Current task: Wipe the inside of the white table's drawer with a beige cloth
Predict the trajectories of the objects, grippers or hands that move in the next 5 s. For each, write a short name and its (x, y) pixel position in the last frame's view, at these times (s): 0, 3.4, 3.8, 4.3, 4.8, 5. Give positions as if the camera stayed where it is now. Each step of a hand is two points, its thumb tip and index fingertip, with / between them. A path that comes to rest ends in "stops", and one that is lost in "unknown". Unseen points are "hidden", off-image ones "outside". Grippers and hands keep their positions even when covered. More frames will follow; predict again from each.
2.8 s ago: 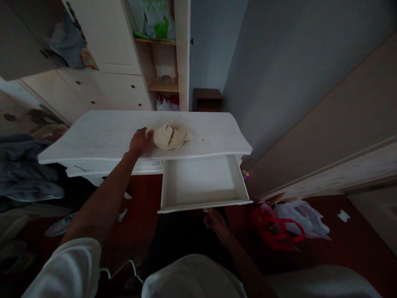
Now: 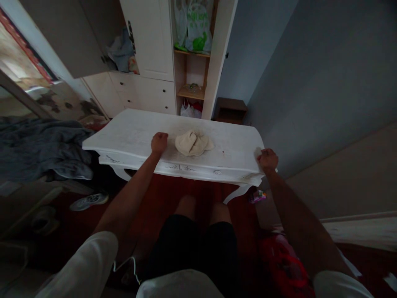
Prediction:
beige cloth: (194, 143) (242, 183) (246, 182) (232, 187) (215, 170) (205, 161)

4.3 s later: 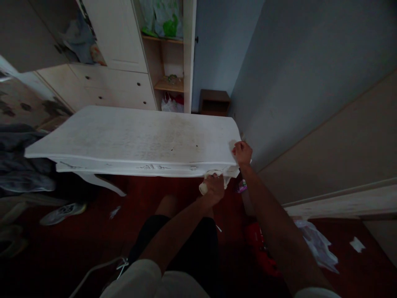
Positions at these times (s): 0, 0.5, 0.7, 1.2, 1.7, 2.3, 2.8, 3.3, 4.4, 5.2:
beige cloth: (211, 181) (186, 168) (168, 159) (183, 139) (176, 140) (183, 135) (218, 134) (221, 134) (222, 134) (214, 139)
white table drawer: (193, 170) (193, 170) (193, 170) (193, 170) (193, 170) (193, 170) (193, 170) (192, 170) (195, 195) (193, 204)
right hand: (238, 144)/(234, 147) (238, 144)/(234, 147) (238, 144)/(235, 147) (236, 144)/(234, 148) (217, 139)/(221, 132) (188, 148)/(185, 133) (219, 137)/(227, 131) (224, 135)/(229, 130) (225, 135)/(229, 131) (217, 145)/(224, 134)

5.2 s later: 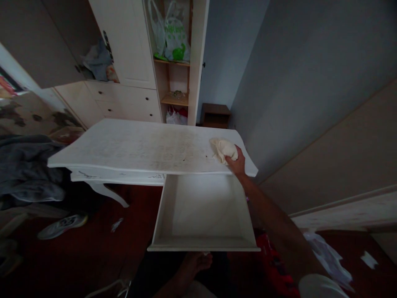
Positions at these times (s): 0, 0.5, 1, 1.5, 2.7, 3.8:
beige cloth: (223, 150) (220, 193) (215, 185) (184, 183) (173, 217) (228, 236)
right hand: (227, 155)/(233, 145) (222, 194)/(224, 186) (220, 175)/(226, 174) (189, 176)/(197, 175) (164, 220)/(157, 203) (236, 249)/(225, 249)

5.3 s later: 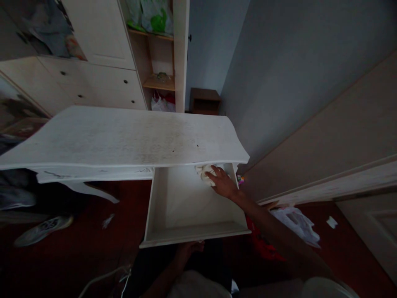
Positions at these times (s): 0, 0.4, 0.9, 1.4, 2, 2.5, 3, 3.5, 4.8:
beige cloth: (208, 173) (185, 176) (165, 186) (172, 226) (183, 223) (203, 217) (210, 210) hidden (182, 189)
right hand: (215, 185)/(206, 173) (186, 186)/(183, 174) (166, 195)/(162, 188) (167, 230)/(157, 231) (190, 223)/(178, 230) (220, 224)/(207, 222) (226, 218)/(221, 202) unknown

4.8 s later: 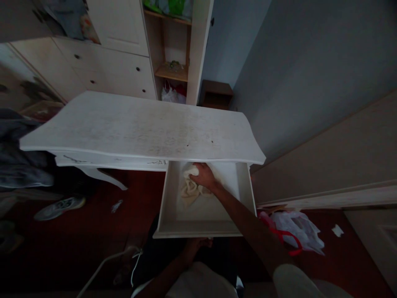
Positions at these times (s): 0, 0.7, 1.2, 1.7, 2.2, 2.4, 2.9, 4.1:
beige cloth: (193, 184) (185, 206) (206, 217) (215, 212) (207, 210) (198, 210) (177, 209) (180, 195)
right hand: (190, 175)/(192, 166) (175, 224)/(170, 214) (222, 224)/(213, 212) (230, 214)/(232, 203) (219, 215)/(221, 205) (211, 216)/(215, 206) (181, 208)/(184, 199) (178, 197)/(188, 181)

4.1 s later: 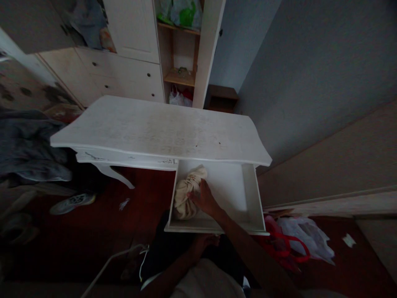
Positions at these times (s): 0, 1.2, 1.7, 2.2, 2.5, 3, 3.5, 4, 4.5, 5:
beige cloth: (188, 193) (206, 191) (229, 199) (232, 214) (222, 214) (197, 212) (190, 185) (177, 193) (182, 216) (221, 222)
right hand: (186, 195)/(196, 180) (210, 173)/(209, 162) (236, 182)/(234, 178) (234, 205)/(235, 204) (222, 203)/(226, 203) (199, 223)/(188, 212) (198, 179)/(195, 169) (179, 200)/(170, 190) (192, 230)/(181, 225) (245, 241)/(233, 240)

